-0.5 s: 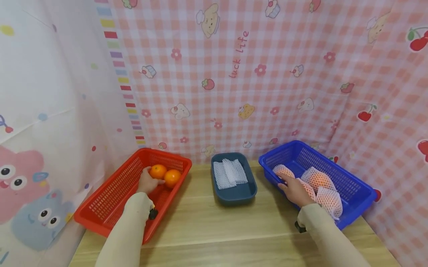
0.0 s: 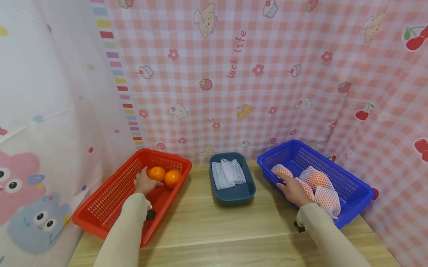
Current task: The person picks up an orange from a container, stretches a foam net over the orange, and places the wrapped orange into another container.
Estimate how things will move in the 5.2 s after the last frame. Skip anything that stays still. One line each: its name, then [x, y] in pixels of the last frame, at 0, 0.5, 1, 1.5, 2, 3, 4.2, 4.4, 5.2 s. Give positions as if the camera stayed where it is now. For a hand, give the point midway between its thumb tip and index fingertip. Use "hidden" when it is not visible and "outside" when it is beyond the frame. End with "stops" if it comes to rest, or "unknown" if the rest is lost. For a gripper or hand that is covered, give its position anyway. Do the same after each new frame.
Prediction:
orange: [156, 174] [158, 179] [156, 179] [168, 166] [201, 188] [203, 203] [202, 207] stops
left hand: [158, 173] [160, 176] [159, 175] [173, 161] [204, 182] [204, 197] [181, 190] stops
right hand: [272, 176] [272, 176] [271, 176] [271, 176] [271, 176] [271, 176] [270, 176] [267, 173] [221, 183]

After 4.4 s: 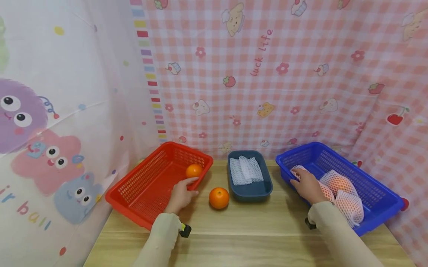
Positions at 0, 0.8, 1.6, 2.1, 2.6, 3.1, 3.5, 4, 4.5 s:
white foam net: [251, 168] [249, 166] [254, 159] [259, 163] [255, 179] [243, 181] [240, 181] [242, 187] [241, 188]
left hand: [198, 182] [198, 182] [198, 182] [198, 182] [209, 175] [239, 174] [235, 175] [234, 179] [234, 180]
right hand: [285, 172] [238, 179] [253, 163] [263, 153] [257, 166] [240, 169] [237, 171] [244, 170] [243, 178]

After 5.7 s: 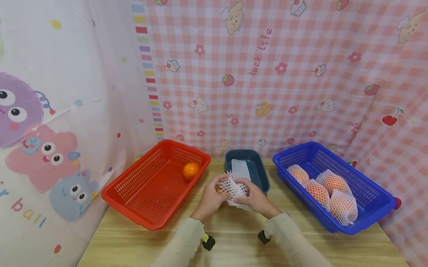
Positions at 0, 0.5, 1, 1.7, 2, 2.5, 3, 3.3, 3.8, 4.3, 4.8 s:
orange: [220, 192] [220, 192] [217, 195] [217, 182] [224, 182] [232, 192] [225, 192] [221, 191] stops
white foam net: [233, 191] [238, 193] [239, 195] [239, 195] [239, 197] [238, 203] [237, 193] [232, 191] [228, 184] [225, 185] [222, 189]
left hand: [228, 181] [221, 185] [218, 190] [216, 177] [221, 178] [228, 184] [221, 184] [223, 186] [220, 184] [221, 183] [217, 184]
right hand: [231, 187] [237, 189] [238, 191] [237, 192] [236, 192] [232, 190] [234, 185] [226, 190] [227, 181] [227, 186] [220, 192]

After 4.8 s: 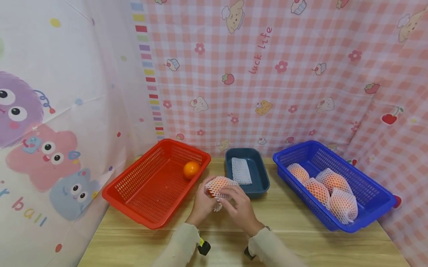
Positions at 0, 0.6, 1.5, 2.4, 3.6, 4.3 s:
orange: [219, 190] [222, 195] [230, 196] [278, 166] [312, 167] [313, 166]
white foam net: [222, 188] [222, 195] [230, 196] [278, 166] [311, 166] [311, 165]
left hand: [217, 183] [220, 188] [202, 180] [195, 180] stops
right hand: [220, 191] [220, 190] [229, 193] [274, 166] [307, 164] [311, 161]

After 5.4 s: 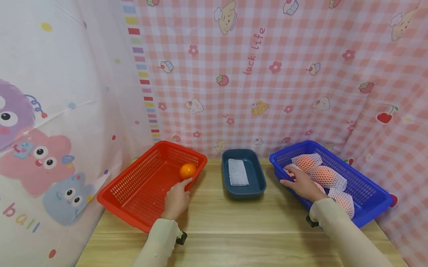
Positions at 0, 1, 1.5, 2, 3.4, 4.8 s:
orange: [188, 172] [188, 172] [188, 172] [189, 172] [184, 164] [217, 193]
left hand: [191, 182] [189, 173] [183, 169] [190, 170] [190, 163] [219, 190]

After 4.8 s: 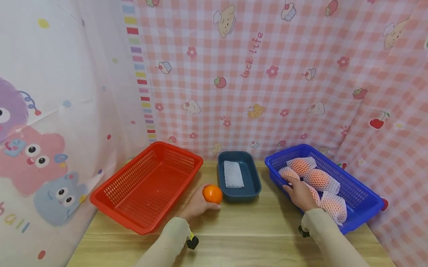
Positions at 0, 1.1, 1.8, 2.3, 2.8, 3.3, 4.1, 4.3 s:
left hand: [215, 192] [211, 194] [209, 186] [192, 184] [185, 183] stops
right hand: [278, 178] [279, 178] [278, 177] [278, 178] [262, 172] [234, 175] [234, 177] [240, 172]

